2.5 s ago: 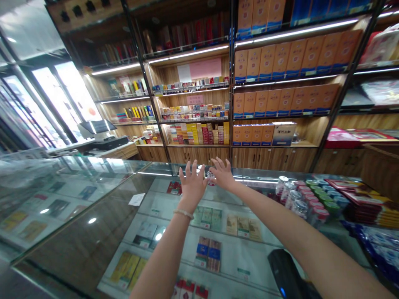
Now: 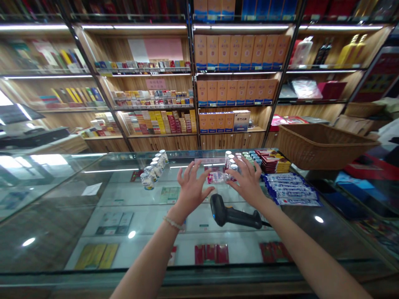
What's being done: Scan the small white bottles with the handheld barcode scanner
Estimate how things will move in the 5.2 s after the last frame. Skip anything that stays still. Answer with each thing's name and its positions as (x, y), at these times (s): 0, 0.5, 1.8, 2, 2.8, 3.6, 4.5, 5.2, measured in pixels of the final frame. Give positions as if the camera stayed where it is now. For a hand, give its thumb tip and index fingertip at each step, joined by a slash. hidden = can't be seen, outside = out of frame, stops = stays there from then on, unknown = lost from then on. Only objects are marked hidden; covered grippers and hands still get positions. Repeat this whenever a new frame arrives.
small white bottle with pink label: (217, 178) (216, 182) (205, 176) (205, 175) (205, 175) (207, 175) (210, 176) (207, 174)
black handheld barcode scanner: (228, 213) (228, 213) (225, 196) (227, 202) (226, 203) (222, 217) (226, 217) (226, 217)
left hand: (212, 186)/(209, 172) (214, 187)/(210, 176) (202, 181)/(198, 173) (202, 182)/(198, 172) (201, 181)/(198, 172) (202, 181)/(199, 172) (206, 182)/(203, 172) (204, 178)/(203, 174)
right hand: (227, 180)/(227, 173) (228, 181)/(228, 179) (230, 209)/(223, 194) (232, 217)/(226, 202) (230, 214)/(228, 207) (223, 231)/(222, 213) (220, 176)/(219, 170) (208, 163)/(214, 166)

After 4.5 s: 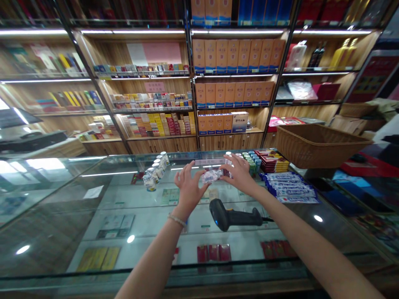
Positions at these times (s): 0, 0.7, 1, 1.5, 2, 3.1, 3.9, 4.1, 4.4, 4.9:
small white bottle with pink label: (212, 176) (209, 174) (207, 173) (205, 168) (215, 169) (236, 175) (236, 176) (235, 175) (236, 175) (236, 181)
left hand: (208, 182)/(205, 173) (206, 179)/(205, 174) (213, 181)/(201, 173) (206, 177)/(203, 172) (213, 177)/(212, 175) (234, 184)/(230, 181) (228, 181)/(234, 169) (229, 183)/(233, 171) (231, 182)/(234, 171) (230, 182)/(232, 166)
right hand: (222, 176)/(221, 170) (211, 163)/(216, 166) (207, 160)/(214, 165) (208, 161)/(211, 163) (219, 173)/(218, 173) (241, 182)/(241, 182) (239, 184)/(237, 172) (238, 184)/(237, 172) (239, 183)/(236, 172) (238, 180)/(238, 167)

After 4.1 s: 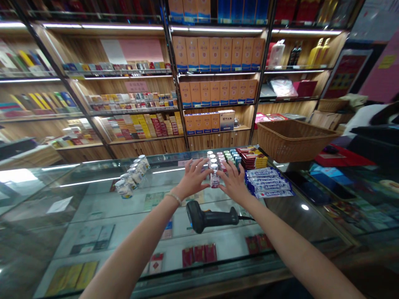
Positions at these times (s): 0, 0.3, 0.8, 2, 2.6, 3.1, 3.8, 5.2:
small white bottle with yellow-green label: (123, 189) (123, 189) (123, 189) (123, 189) (123, 189) (123, 189) (125, 193) (164, 190)
left hand: (209, 185)/(212, 173) (211, 184)/(213, 173) (210, 184)/(211, 168) (142, 194)/(137, 178) (122, 199)/(106, 186) (128, 200)/(116, 196) (129, 201)/(123, 201) (167, 195)/(162, 188)
right hand: (219, 185)/(216, 174) (219, 184)/(216, 173) (217, 181)/(217, 168) (161, 187)/(156, 170) (136, 191)/(131, 175) (130, 197)/(123, 183) (130, 199)/(125, 189) (171, 185)/(165, 176)

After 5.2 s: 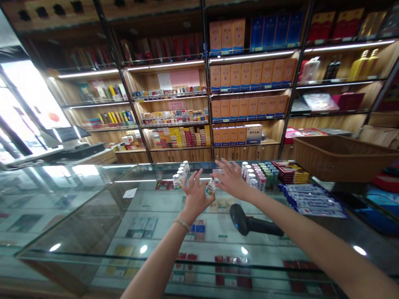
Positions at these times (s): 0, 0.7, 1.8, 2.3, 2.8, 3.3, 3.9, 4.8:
black handheld barcode scanner: (247, 223) (247, 223) (247, 223) (247, 223) (247, 223) (247, 223) (244, 217) (252, 214)
small white bottle with yellow-green label: (211, 188) (232, 180) (235, 183) (233, 184) stops
left hand: (212, 192)/(208, 185) (227, 186)/(226, 178) (230, 189)/(227, 181) (228, 190)/(226, 180) (229, 191)/(226, 182) (228, 189)/(224, 179) stops
right hand: (216, 184)/(212, 175) (240, 181)/(238, 173) (243, 183)/(243, 175) (243, 188)/(242, 180) (244, 189)/(241, 180) (243, 224)/(244, 191) (250, 226)/(250, 215) (255, 224)/(253, 210)

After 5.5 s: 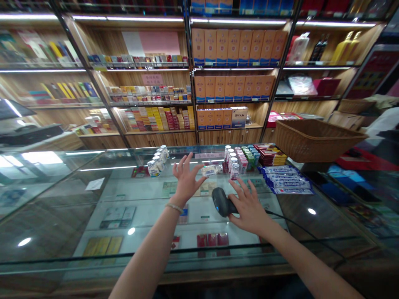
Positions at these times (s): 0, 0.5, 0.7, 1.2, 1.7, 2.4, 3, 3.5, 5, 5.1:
small white bottle with yellow-green label: (211, 169) (212, 169) (211, 169) (211, 165) (209, 164) (207, 166) (221, 163) (224, 159) (224, 148) (224, 148)
left hand: (206, 176)/(203, 168) (207, 175)/(204, 167) (206, 175)/(203, 167) (207, 174)/(201, 163) (209, 175)/(203, 170) (209, 177)/(206, 174) (217, 172)/(213, 172) (220, 169)/(217, 170) (218, 160)/(217, 161) (218, 159)/(217, 160)
right hand: (229, 214)/(229, 202) (225, 177)/(226, 163) (220, 168)/(222, 163) (219, 167)/(219, 163) (221, 167)/(219, 160) (214, 163)/(211, 158) (223, 160)/(219, 157) (222, 163)/(222, 158) (223, 150)/(221, 150) (223, 150)/(222, 149)

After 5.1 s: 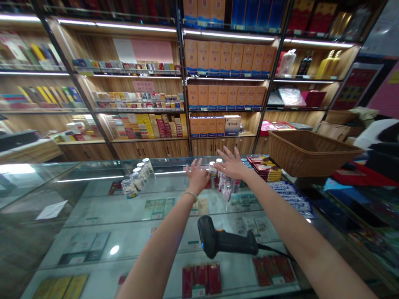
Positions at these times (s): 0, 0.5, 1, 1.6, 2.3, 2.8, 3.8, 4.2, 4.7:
small white bottle with yellow-green label: (129, 189) (129, 189) (129, 189) (129, 189) (129, 189) (129, 189) (130, 195) (134, 194) (153, 200)
left hand: (209, 175)/(208, 176) (208, 175)/(207, 173) (206, 179)/(202, 163) (189, 184)/(184, 168) (147, 196)/(141, 180) (131, 194)/(118, 185) (133, 200)/(127, 198) (135, 202)/(133, 202) (152, 207)/(149, 207)
right hand: (214, 166)/(213, 164) (214, 166)/(212, 164) (211, 173)/(208, 161) (205, 186)/(200, 174) (175, 196)/(169, 184) (155, 195)/(150, 181) (132, 200)/(129, 188) (136, 201)/(134, 192) (156, 205)/(151, 196)

